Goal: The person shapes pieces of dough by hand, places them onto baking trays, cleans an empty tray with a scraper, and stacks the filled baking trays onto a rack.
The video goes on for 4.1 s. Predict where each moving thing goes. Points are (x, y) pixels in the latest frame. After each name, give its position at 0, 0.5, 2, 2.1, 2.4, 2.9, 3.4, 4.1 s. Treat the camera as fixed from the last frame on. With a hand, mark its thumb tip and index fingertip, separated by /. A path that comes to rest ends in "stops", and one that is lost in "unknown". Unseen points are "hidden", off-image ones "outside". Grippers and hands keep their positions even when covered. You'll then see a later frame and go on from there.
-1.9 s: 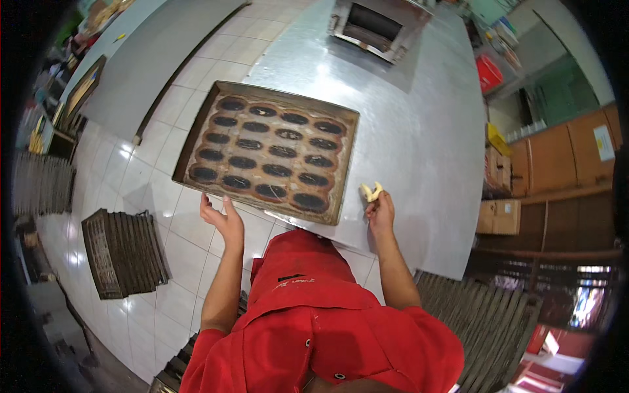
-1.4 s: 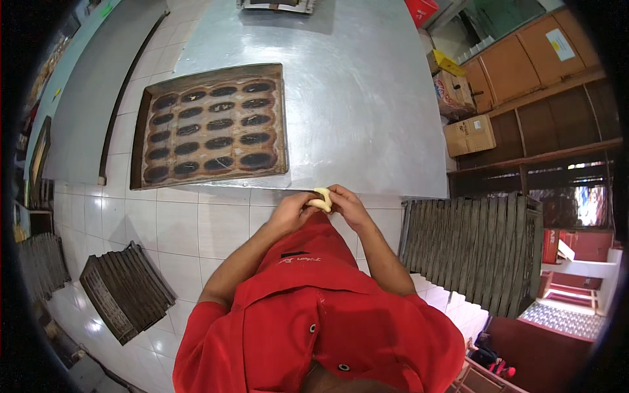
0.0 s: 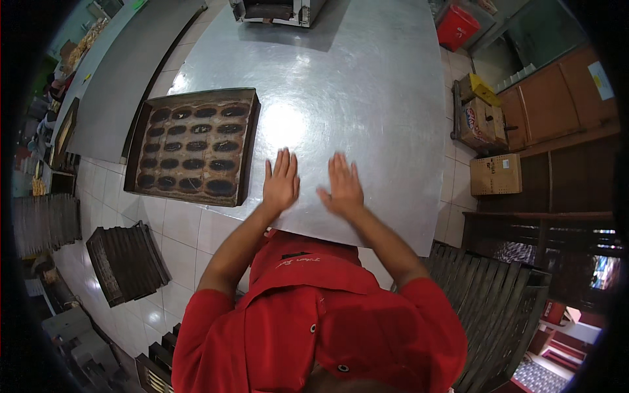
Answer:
pale dough roll: (347, 182) (345, 182) (217, 182) stops
pale dough roll: hidden (275, 230) (225, 163) (225, 163) (219, 164) stops
left hand: (297, 178)/(292, 155) (277, 234)/(276, 223) (226, 166)/(228, 161) (226, 166)/(227, 161) (219, 174)/(219, 159) (216, 182)/(212, 173) stops
right hand: (320, 189)/(334, 160) (352, 185)/(353, 178) (326, 196)/(331, 191) (326, 193)/(331, 189) (323, 178)/(328, 175) (322, 160)/(326, 159) stops

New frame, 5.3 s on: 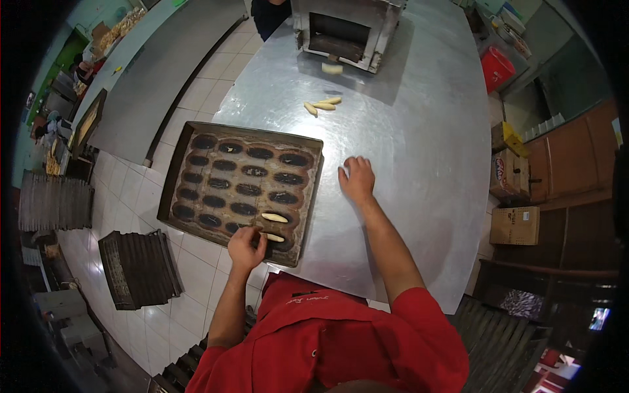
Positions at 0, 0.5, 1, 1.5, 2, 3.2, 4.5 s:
pale dough roll: hidden hidden hidden (371, 234) hidden (323, 229) (282, 193)
pale dough roll: hidden hidden hidden (362, 234) hidden (291, 240) (288, 175)
small bunch of dough pieces: (322, 105) (320, 105) (349, 151) hidden hidden hidden hidden
left hand: (263, 235)/(259, 229) (273, 245)/(268, 236) (270, 241)/(266, 235) (362, 249)/(363, 237) (362, 218)/(366, 198) (286, 232)/(295, 228) (377, 191)/(382, 183)
right hand: (341, 169)/(348, 166) (320, 117)/(338, 89) (349, 156)/(353, 156) (373, 236)/(372, 231) (393, 227)/(410, 213) (327, 232)/(327, 226) (386, 204)/(394, 205)

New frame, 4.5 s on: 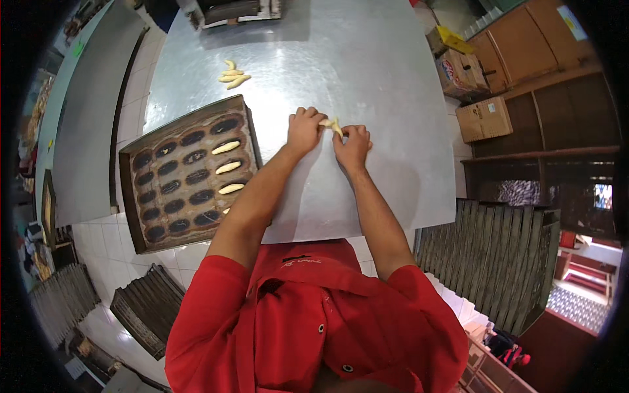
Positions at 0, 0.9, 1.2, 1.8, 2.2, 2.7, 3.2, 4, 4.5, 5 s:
pale dough roll: (337, 129) (345, 155) (348, 165) (248, 138) (227, 127) stops
pale dough roll: (325, 123) hidden hidden (241, 218) (199, 231) (203, 219) stops
bunch of dough pieces: (234, 76) (234, 76) (234, 76) (234, 76) (234, 76) (234, 76) (238, 71) (268, 82) (334, 154) (339, 153)
left hand: (322, 126)/(323, 117) (325, 217)/(315, 193) (319, 157)/(307, 133) (232, 212)/(240, 202) (190, 225)/(199, 219) (167, 226)/(162, 205) (218, 228)/(214, 218) (260, 242)/(258, 230) (318, 181)/(317, 173) (307, 193)/(307, 181)
right hand: (337, 136)/(346, 133) (340, 227)/(340, 196) (331, 142)/(337, 121) (251, 141)/(246, 134) (241, 122)/(235, 118) (225, 221)/(220, 218) (248, 81)/(256, 68) (265, 85)/(268, 76) (344, 147)/(344, 139) (376, 180)/(379, 168)

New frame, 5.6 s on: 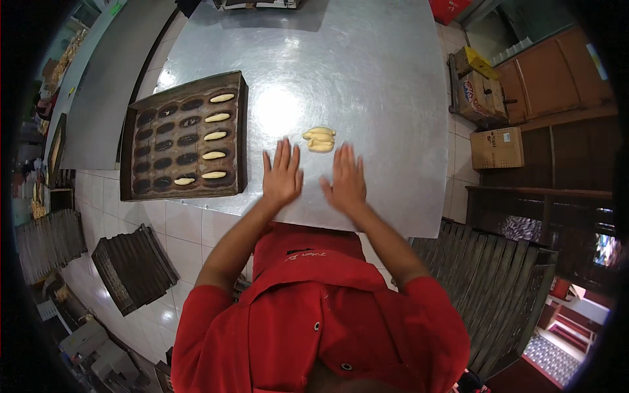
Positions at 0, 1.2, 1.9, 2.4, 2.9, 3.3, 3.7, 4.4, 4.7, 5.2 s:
pale dough roll: hidden (165, 140) (186, 139) stops
pale dough roll: hidden hidden (326, 132) (366, 147) (360, 155) (355, 162) (351, 168) (184, 116) (189, 120) (189, 120)
pale dough roll: hidden hidden hidden (320, 134) (292, 171) (296, 188) (300, 202) (162, 120) (172, 115) (192, 105)
left hand: (298, 171)/(292, 146) (149, 139)/(158, 122) (286, 164)/(287, 158) (317, 135)/(317, 130) (296, 154)/(294, 139) (301, 180)/(294, 155) (296, 201)/(297, 180) (156, 117)/(163, 107) (158, 78)/(162, 58) (271, 156)/(273, 152)
right hand: (323, 181)/(340, 151) (170, 151)/(170, 143) (332, 135)/(331, 126) (370, 144)/(367, 143) (347, 154)/(361, 135) (324, 192)/(338, 161) (362, 163)/(361, 155) (197, 120)/(194, 112) (189, 100)/(187, 92) (324, 126)/(323, 122)

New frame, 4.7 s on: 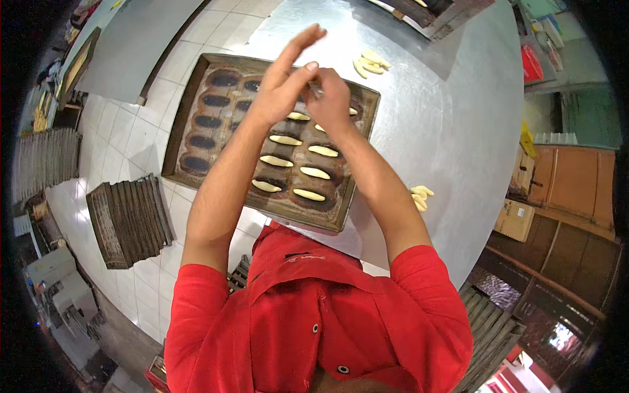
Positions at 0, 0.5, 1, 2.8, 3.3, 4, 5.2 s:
pale dough roll: (271, 96) (301, 97) stops
pale dough roll: hidden (413, 186) (440, 208) (406, 213) (223, 170) (232, 174) (232, 174)
pale dough roll: hidden hidden (402, 177) (330, 239) (195, 171) (237, 151) (237, 151)
left hand: (312, 62)/(317, 31) (382, 203)/(385, 200) (410, 192)/(409, 180) (336, 248)/(339, 240) (181, 169)/(191, 156) (307, 199)/(311, 189) (380, 210)/(387, 187)
right hand: (306, 92)/(309, 82) (419, 180)/(419, 175) (441, 208)/(446, 203) (406, 217)/(406, 210) (242, 184)/(241, 174) (368, 187)/(372, 182) (389, 228)/(409, 206)

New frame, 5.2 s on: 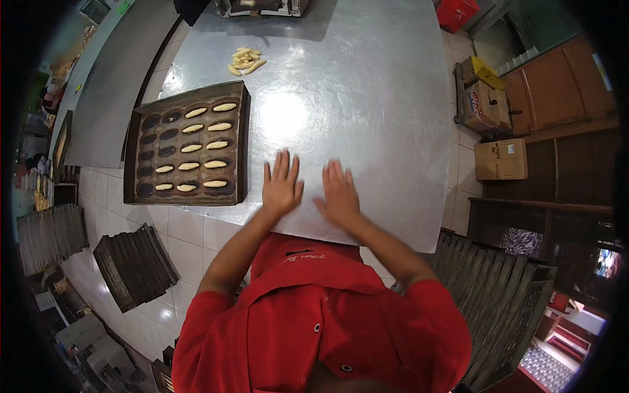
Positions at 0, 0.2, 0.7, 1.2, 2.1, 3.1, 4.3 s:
pale dough roll: hidden hidden (342, 164) (151, 153) (168, 148) stops
pale dough roll: hidden hidden (286, 224) (151, 169) (169, 131) stops
large bunch of dough pieces: (246, 62) (246, 62) (246, 62) (246, 62) (244, 60) (285, 86) (325, 144)
left hand: (300, 182)/(296, 157) (296, 195)/(294, 171) (284, 224)/(287, 210) (149, 163)/(154, 156) (150, 179)/(151, 171) (203, 209)/(203, 200) (305, 175)/(299, 150)
right hand: (317, 197)/(330, 168) (312, 209)/(324, 176) (350, 165)/(352, 156) (164, 155)/(162, 147) (237, 56)/(246, 45) (297, 76)/(292, 72) (332, 186)/(346, 159)

